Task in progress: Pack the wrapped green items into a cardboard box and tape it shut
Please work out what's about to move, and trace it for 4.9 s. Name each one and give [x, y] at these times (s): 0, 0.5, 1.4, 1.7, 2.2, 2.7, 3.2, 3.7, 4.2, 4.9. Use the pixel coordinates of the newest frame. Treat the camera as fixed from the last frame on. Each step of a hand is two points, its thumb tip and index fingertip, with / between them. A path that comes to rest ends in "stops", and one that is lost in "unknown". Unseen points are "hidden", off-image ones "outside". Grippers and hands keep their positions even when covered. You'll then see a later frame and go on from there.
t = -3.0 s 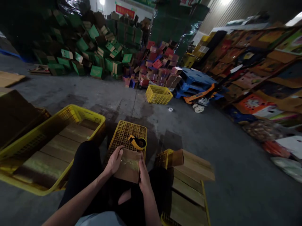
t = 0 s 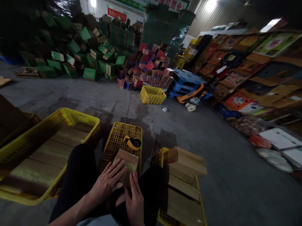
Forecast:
small taped cardboard box: [126, 167] [128, 166] [124, 163] [118, 163] [112, 162] [111, 164] [122, 166] stops
left hand: [122, 184]/[127, 168] [124, 177]/[129, 166] [128, 169]/[131, 155] [120, 165]/[123, 152] [108, 160]/[112, 148] [96, 158]/[98, 152] [108, 161]/[106, 150] [111, 165]/[113, 155] [116, 170]/[123, 161] [112, 172]/[115, 161]
right hand: [127, 187]/[131, 173] [133, 177]/[139, 164] [128, 180]/[133, 167] [123, 180]/[126, 167] unknown

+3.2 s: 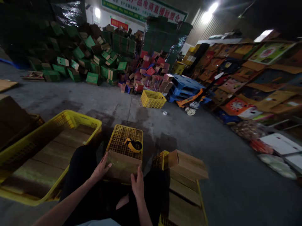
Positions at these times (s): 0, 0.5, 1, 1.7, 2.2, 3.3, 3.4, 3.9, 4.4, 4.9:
left hand: [109, 163]/[108, 151] [113, 167]/[114, 157] [117, 172]/[124, 163] [113, 174]/[116, 163] [110, 182]/[114, 170] [103, 176]/[107, 165] [101, 176]/[107, 165] [98, 177]/[107, 163] [111, 171]/[114, 161] [115, 167]/[118, 158]
right hand: [133, 172]/[139, 165] [130, 169]/[137, 164] [122, 171]/[124, 162] [119, 178]/[122, 167] [113, 183]/[117, 172] [110, 178]/[115, 168] [107, 178]/[112, 167] [106, 171]/[110, 160] [119, 170]/[123, 161] [126, 171]/[130, 162]

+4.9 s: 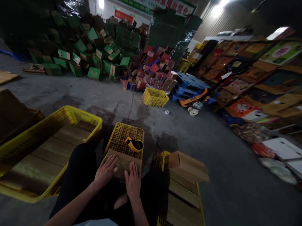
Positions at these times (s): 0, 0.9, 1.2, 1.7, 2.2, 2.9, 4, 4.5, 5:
left hand: [115, 167]/[118, 158] [111, 163]/[108, 153] [115, 169]/[115, 158] [118, 169]/[124, 161] [113, 166]/[115, 156] [107, 177]/[104, 163] [113, 182]/[118, 170] [114, 179]/[120, 169] [114, 169]/[116, 160]
right hand: [126, 172]/[131, 163] [133, 171]/[136, 163] [130, 172]/[136, 164] [120, 170]/[125, 162] [131, 173]/[137, 164] [132, 185]/[137, 175] [120, 182]/[127, 171] [117, 180]/[122, 169] [124, 173]/[131, 164]

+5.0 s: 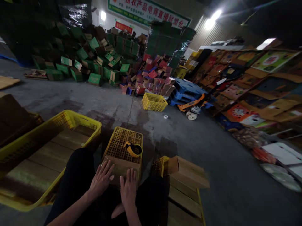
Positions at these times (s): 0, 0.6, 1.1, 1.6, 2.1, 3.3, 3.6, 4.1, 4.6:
left hand: [111, 175]/[114, 165] [113, 173]/[119, 164] [104, 170]/[107, 160] [105, 173]/[102, 161] [112, 187]/[115, 174] [104, 184]/[105, 171] [103, 184]/[106, 172] [107, 180]/[115, 170] [109, 173]/[111, 163]
right hand: [121, 178]/[129, 169] [119, 174]/[122, 166] [131, 176]/[135, 168] [127, 188]/[136, 178] [118, 187]/[126, 177] [115, 185]/[120, 175] [108, 181]/[113, 169] [113, 178]/[118, 167] [126, 177]/[131, 167]

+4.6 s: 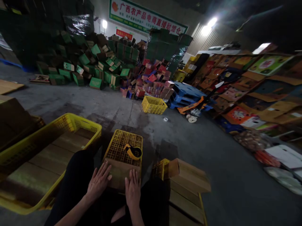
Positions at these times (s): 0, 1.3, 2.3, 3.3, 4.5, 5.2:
small taped cardboard box: [121, 175] [119, 175] [119, 176] [121, 174] [128, 176] [125, 171]
left hand: [108, 175]/[111, 166] [116, 180]/[122, 170] [110, 194]/[111, 180] [112, 179]/[119, 170] [113, 171]/[110, 167] [110, 171]/[116, 160]
right hand: [126, 179]/[130, 170] [121, 179]/[124, 171] [118, 189]/[126, 179] [115, 180]/[119, 169] [137, 177]/[143, 168] [114, 176]/[115, 163]

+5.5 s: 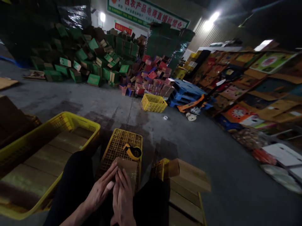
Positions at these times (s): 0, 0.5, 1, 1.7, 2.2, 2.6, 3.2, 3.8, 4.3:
left hand: [112, 182]/[117, 167] [114, 181]/[119, 169] [117, 186]/[123, 174] [119, 187]/[123, 172] [121, 180]/[126, 168] [115, 179]/[120, 167] [113, 175]/[115, 162] [110, 179]/[111, 164] [113, 180]/[115, 166]
right hand: [116, 184]/[116, 170] [125, 187]/[128, 173] [125, 192]/[128, 176] [125, 191]/[130, 175] [122, 186]/[127, 171] [122, 182]/[125, 168] [118, 183]/[124, 169] [104, 179]/[111, 162] [112, 179]/[116, 165]

